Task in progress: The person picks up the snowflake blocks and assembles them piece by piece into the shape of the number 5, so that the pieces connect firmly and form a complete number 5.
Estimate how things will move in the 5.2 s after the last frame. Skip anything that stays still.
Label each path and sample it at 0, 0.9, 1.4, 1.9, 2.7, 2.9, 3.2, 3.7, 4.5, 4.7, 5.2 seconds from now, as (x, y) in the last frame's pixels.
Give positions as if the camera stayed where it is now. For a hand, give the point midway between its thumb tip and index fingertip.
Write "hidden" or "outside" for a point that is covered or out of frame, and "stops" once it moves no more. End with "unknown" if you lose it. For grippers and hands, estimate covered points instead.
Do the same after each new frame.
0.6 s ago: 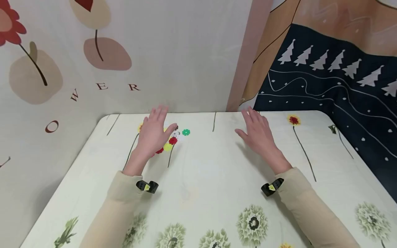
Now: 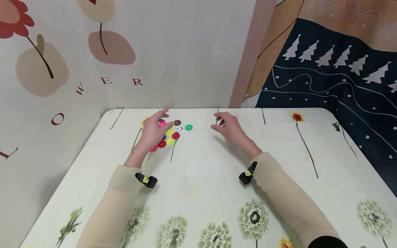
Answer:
green snowflake block: (189, 127) (189, 127) (188, 127) (189, 127) (203, 124) (209, 123) (212, 124) (217, 124) (219, 125) stops
white snowflake block: (179, 129) hidden hidden (183, 131) (186, 133) (190, 132) (197, 130) (207, 126) (213, 125) stops
left hand: (165, 116) (177, 130) (178, 132) (178, 132) (179, 131) (184, 129) (190, 126) (200, 124) (206, 125) stops
right hand: (208, 120) (186, 124) (183, 126) (184, 126) (199, 122) (205, 121) (208, 121) (213, 121) (215, 123) stops

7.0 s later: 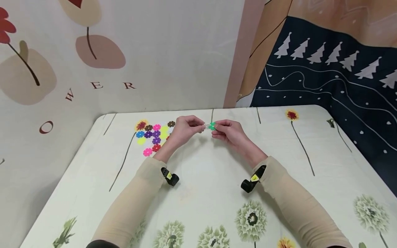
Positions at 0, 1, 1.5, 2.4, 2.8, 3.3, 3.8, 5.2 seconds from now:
left hand: (199, 126) (201, 127) (200, 128) (168, 132) (166, 139) stops

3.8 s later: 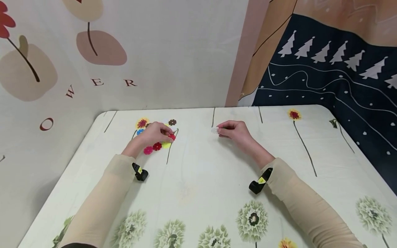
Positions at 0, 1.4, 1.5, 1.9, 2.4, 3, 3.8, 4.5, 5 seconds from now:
red snowflake block: (172, 137) (172, 136) (172, 135) (172, 134) (179, 132) (192, 132) (202, 135) stops
left hand: (167, 138) (166, 137) (166, 137) (166, 137) (173, 132) (187, 131) (197, 133) stops
right hand: (213, 129) (212, 127) (212, 126) (212, 127) (212, 129) (213, 131) (207, 132) (207, 136) (206, 135)

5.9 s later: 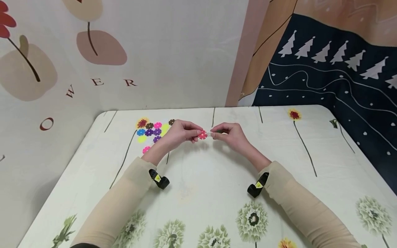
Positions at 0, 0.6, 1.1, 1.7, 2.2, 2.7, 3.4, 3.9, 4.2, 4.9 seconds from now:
white snowflake block: (208, 133) (212, 133) (212, 134) (215, 134) (216, 137) (216, 137) (217, 137) (216, 136) (214, 137) (212, 139)
yellow snowflake block: (165, 145) (165, 145) (165, 145) (165, 145) (165, 145) (165, 145) (167, 145) (181, 139) (188, 138) (196, 140)
left hand: (196, 132) (197, 132) (196, 132) (175, 126) (158, 140) (160, 145) (162, 143) (175, 138) (182, 137) (189, 140)
right hand: (205, 133) (202, 133) (201, 135) (204, 135) (204, 137) (203, 138) (206, 137) (205, 137) (203, 137) (201, 140)

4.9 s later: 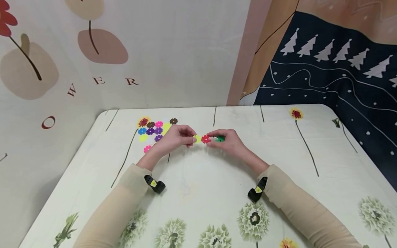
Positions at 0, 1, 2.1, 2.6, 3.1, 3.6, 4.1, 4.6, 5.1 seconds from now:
red snowflake block: (206, 139) (206, 139) (209, 136) (212, 144) (215, 144) stops
yellow snowflake block: (197, 139) (200, 138) (202, 138) (204, 140) (208, 140) stops
left hand: (190, 139) (193, 139) (194, 139) (196, 141) (177, 132) (160, 128) (160, 131) stops

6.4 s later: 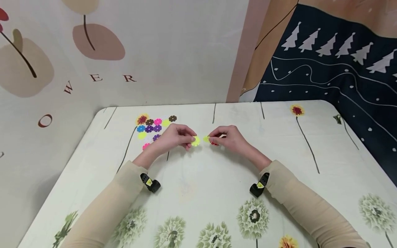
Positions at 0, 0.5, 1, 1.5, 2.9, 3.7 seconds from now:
green snowflake block: hidden hidden hidden hidden (220, 156) (209, 164)
white snowflake block: hidden hidden hidden hidden (215, 150) (208, 157)
red snowflake block: (214, 143) (213, 144) (215, 146) (214, 146) (209, 146) (207, 150)
yellow snowflake block: (195, 141) (198, 142) (199, 146) (200, 144) (200, 135) (203, 136)
left hand: (190, 138) (192, 139) (194, 143) (195, 141) (192, 131) (196, 132)

